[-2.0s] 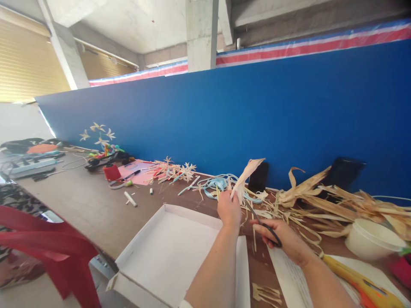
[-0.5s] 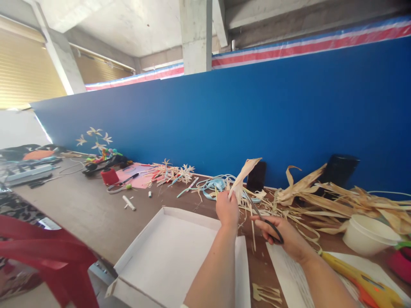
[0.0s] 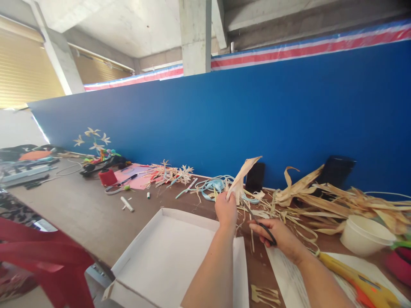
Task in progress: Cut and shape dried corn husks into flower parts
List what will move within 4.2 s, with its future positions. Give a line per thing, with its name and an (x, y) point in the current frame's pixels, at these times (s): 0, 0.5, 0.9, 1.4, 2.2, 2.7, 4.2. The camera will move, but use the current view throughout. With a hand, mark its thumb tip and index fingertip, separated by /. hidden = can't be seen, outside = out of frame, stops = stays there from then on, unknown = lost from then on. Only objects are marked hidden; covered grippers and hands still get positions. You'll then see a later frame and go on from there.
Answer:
dried corn husk: (240, 177) (240, 181) (262, 189) (267, 191) (239, 188) (253, 180) (217, 172)
black-handled scissors: (256, 222) (277, 212) (280, 213) (283, 212) (274, 211) (273, 213) (255, 220)
left hand: (232, 193)/(234, 196) (237, 195)/(239, 197) (254, 204)/(253, 206) (260, 208)/(258, 208) (245, 197)/(244, 198) (251, 201)/(252, 203) (231, 193)/(231, 195)
right hand: (251, 224)/(249, 225) (262, 211)/(265, 204) (267, 209)/(270, 204) (269, 209)/(277, 200) (262, 213)/(264, 203) (261, 213)/(264, 204) (249, 221)/(247, 227)

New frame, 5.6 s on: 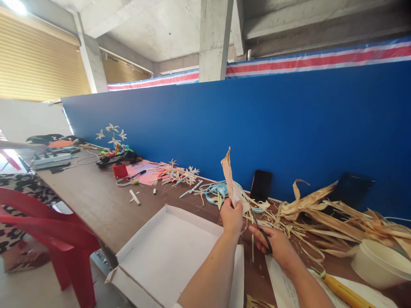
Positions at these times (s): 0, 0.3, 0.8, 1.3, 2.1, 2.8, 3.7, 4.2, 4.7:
dried corn husk: (229, 181) (228, 180) (226, 180) (228, 181) (241, 185) (240, 187) (247, 190) stops
left hand: (240, 202)/(239, 201) (240, 202)/(240, 202) (240, 201)/(240, 200) (238, 201)/(238, 202) (245, 205)/(245, 204) (243, 205)/(243, 205) (249, 208)/(247, 208) (255, 210)/(251, 210) (255, 210)/(250, 213)

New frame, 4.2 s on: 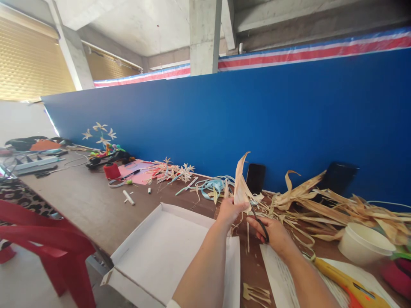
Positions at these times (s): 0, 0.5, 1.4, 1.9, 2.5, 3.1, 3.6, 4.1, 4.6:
dried corn husk: (240, 184) (241, 184) (248, 185) (248, 185) (249, 186) (250, 187) (253, 188) stops
right hand: (248, 220)/(246, 221) (248, 221)/(247, 223) (250, 219)/(249, 223) (250, 219)/(252, 228) (251, 219)/(248, 222) (252, 220)/(252, 227) (253, 220)/(250, 222) stops

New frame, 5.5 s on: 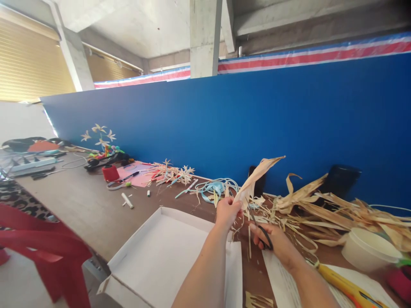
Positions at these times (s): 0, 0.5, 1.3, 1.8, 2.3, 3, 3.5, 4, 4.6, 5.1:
dried corn husk: (251, 181) (254, 178) (248, 177) (242, 178) (240, 178) (238, 179) (235, 180) (236, 183) (236, 186) (241, 186)
right hand: (251, 225)/(251, 235) (247, 228)/(253, 239) (248, 226)/(251, 237) (248, 225)/(246, 229) (248, 224)/(246, 228) stops

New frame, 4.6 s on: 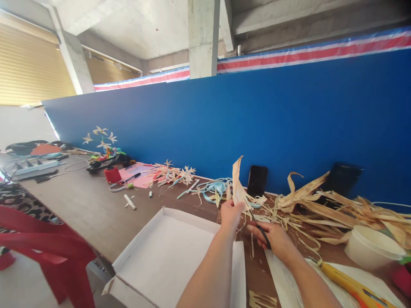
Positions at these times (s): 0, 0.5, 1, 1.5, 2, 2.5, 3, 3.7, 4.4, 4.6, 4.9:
dried corn husk: (238, 186) (242, 185) (240, 185) (243, 185) (241, 186) (243, 188) (239, 189) (237, 191) (235, 189) (240, 189) (254, 192)
black-handled scissors: (258, 226) (260, 225) (259, 225) (260, 224) (259, 224) (261, 225) (260, 225) (260, 225) (262, 223) (281, 216) (277, 217)
left hand: (243, 203)/(244, 204) (247, 204)/(247, 203) (242, 199)/(242, 200) (245, 202)/(245, 201) (246, 203)/(246, 201) (249, 204)/(249, 204) (244, 202)/(244, 201) (245, 202)/(245, 200) (243, 201)/(243, 200) (245, 202)/(245, 202) (254, 208)/(254, 210)
right hand: (249, 226)/(247, 226) (251, 226)/(248, 225) (250, 227)/(247, 224) (251, 226)/(247, 224) (252, 226)/(248, 225) (252, 226)/(249, 223) (251, 227)/(249, 227) (251, 226)/(251, 230) (253, 222)/(253, 220) (268, 211)/(266, 208) (264, 216)/(265, 207)

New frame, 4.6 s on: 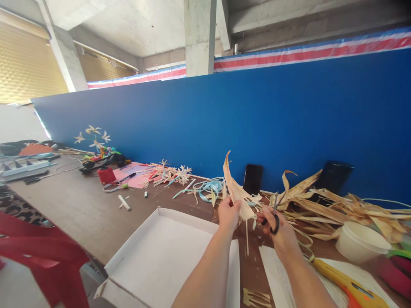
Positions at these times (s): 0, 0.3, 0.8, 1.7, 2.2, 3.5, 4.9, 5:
dried corn husk: (234, 188) (248, 191) (256, 188) (229, 181) (222, 177) (230, 179) stops
black-handled scissors: (274, 214) (270, 215) (271, 214) (271, 215) (251, 222) stops
left hand: (240, 201)/(239, 201) (249, 206)/(248, 208) (251, 209)/(250, 211) (234, 198)/(233, 202) (230, 195)/(231, 198) (235, 198)/(236, 199) stops
right hand: (262, 210)/(260, 207) (258, 214)/(259, 205) (258, 214)/(259, 208) (259, 213)/(258, 211) (244, 221)/(240, 221) (245, 221)/(242, 217) (245, 223)/(242, 219) (245, 224)/(242, 219)

